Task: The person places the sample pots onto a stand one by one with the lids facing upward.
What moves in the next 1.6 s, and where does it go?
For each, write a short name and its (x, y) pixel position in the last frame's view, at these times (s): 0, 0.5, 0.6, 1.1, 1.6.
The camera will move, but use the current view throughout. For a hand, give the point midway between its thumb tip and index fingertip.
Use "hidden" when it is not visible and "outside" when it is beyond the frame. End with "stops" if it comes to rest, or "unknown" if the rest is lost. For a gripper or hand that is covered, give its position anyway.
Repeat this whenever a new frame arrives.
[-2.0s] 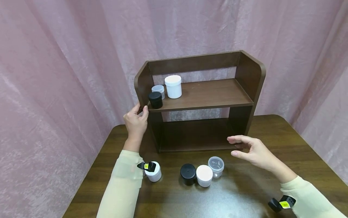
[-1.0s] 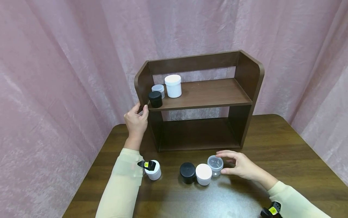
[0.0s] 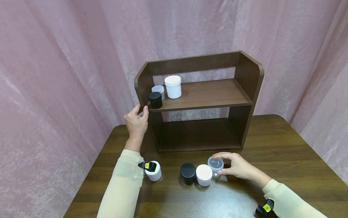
clear plastic sample pot: (215, 167) (217, 165) (217, 165) (218, 161) (218, 156)
right hand: (213, 165) (215, 162) (215, 161) (217, 158) (218, 152)

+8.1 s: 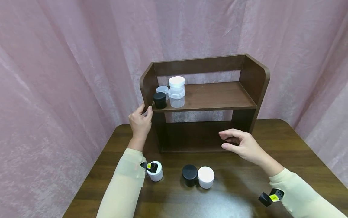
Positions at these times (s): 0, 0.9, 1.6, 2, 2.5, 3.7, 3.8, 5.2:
white plastic sample pot: (206, 177) (206, 177) (206, 177) (206, 177) (206, 177) (211, 170) (212, 169) (215, 131)
right hand: (219, 140) (212, 168) (207, 175) (205, 177) (205, 177) (211, 167) (211, 166) (217, 128)

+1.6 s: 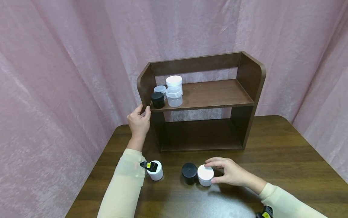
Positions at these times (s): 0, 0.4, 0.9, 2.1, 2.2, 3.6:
white plastic sample pot: (206, 175) (205, 175) (205, 175) (210, 168) (210, 167) (212, 129)
right hand: (206, 173) (204, 175) (204, 175) (210, 165) (210, 164) (214, 126)

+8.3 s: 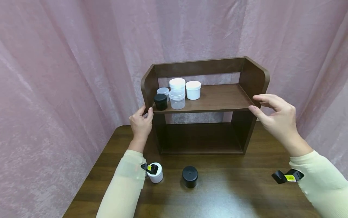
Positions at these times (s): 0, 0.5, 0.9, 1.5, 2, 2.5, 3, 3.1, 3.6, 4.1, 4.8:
right hand: (251, 103) (267, 111) (237, 139) (206, 162) (190, 173) (187, 176) (187, 176) (187, 177) (188, 176) (189, 175) (192, 169)

